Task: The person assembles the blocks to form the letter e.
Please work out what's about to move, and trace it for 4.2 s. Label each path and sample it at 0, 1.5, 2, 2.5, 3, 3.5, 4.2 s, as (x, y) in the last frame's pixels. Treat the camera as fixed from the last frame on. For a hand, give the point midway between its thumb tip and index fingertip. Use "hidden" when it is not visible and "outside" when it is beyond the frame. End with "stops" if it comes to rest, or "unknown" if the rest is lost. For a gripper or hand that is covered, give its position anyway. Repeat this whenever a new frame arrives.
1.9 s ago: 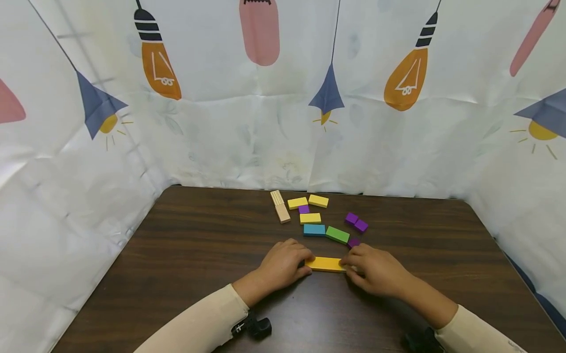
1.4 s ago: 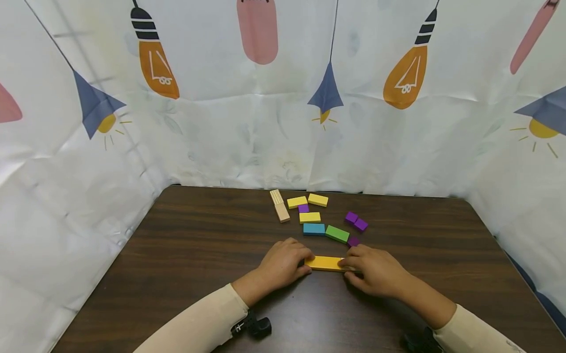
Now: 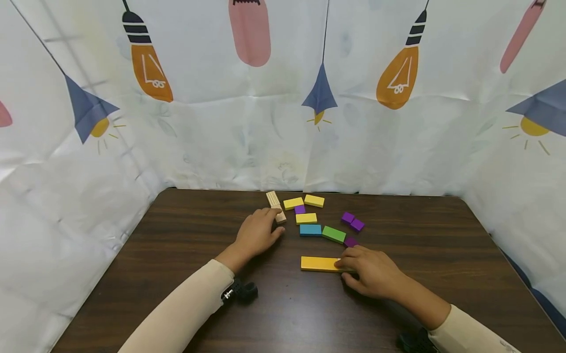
plain wooden block: (279, 216) (275, 217) (274, 219) (278, 223) (283, 231) (288, 235) (288, 236)
left hand: (269, 222) (264, 224) (259, 224) (261, 228) (267, 237) (271, 239) (273, 243)

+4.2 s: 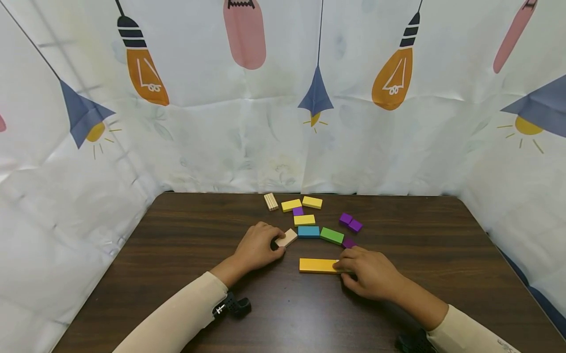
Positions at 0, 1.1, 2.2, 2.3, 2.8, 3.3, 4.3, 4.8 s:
striped wooden block: (271, 201) (271, 201) (271, 201) (271, 201) (272, 202) (272, 203) (270, 218) (270, 228)
left hand: (271, 245) (272, 248) (265, 216) (262, 213) (259, 206) (258, 209) (256, 222) (255, 232)

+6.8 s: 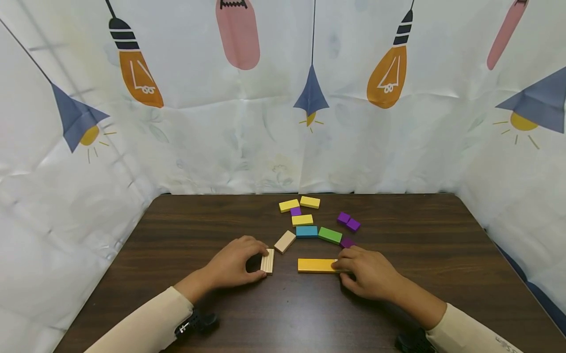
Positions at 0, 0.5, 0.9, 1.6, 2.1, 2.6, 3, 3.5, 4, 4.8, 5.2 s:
left hand: (253, 268) (257, 272) (260, 272) (266, 262) (268, 261) (264, 269) (264, 271) (263, 258) (269, 229) (281, 218) (278, 219)

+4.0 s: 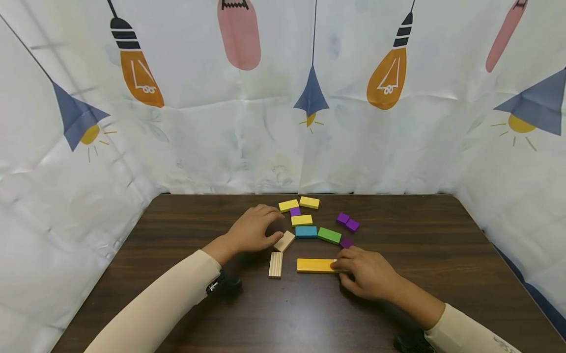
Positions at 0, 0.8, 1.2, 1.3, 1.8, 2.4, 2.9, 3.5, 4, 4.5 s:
small purple cube: (294, 212) (295, 212) (293, 212) (291, 213) (280, 220) (279, 221) (272, 225) (280, 240) (286, 254) (289, 261)
left hand: (269, 229) (280, 218) (278, 219) (276, 219) (263, 223) (263, 223) (259, 228) (268, 243) (274, 257) (276, 265)

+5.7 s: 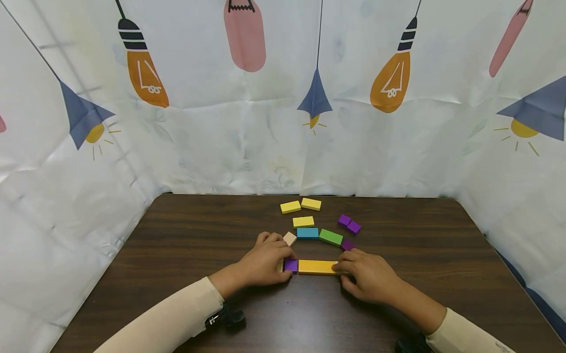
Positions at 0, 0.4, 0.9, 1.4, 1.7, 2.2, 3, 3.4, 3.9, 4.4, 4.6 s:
short yellow block: (290, 207) (290, 207) (290, 207) (290, 207) (290, 207) (291, 207) (284, 212) (281, 215) (278, 217) (274, 222) (272, 224)
left hand: (280, 269) (280, 269) (281, 263) (271, 231) (270, 223) (271, 218) (265, 221) (264, 222) (265, 219) (262, 226) (259, 228)

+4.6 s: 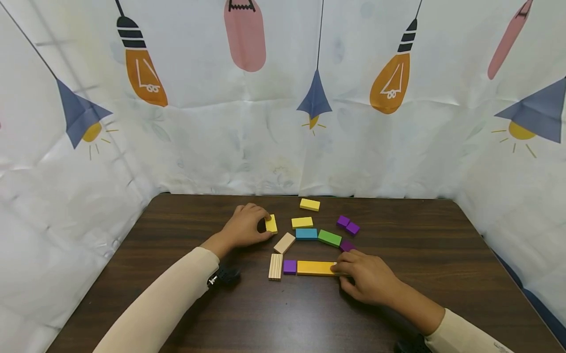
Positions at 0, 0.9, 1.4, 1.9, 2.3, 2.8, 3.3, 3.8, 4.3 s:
short yellow block: (271, 225) (272, 240) (275, 253) (280, 267) (282, 277) (283, 289) (281, 298) stops
left hand: (257, 229) (257, 247) (261, 261) (266, 277) (267, 286) (268, 299) (267, 309) stops

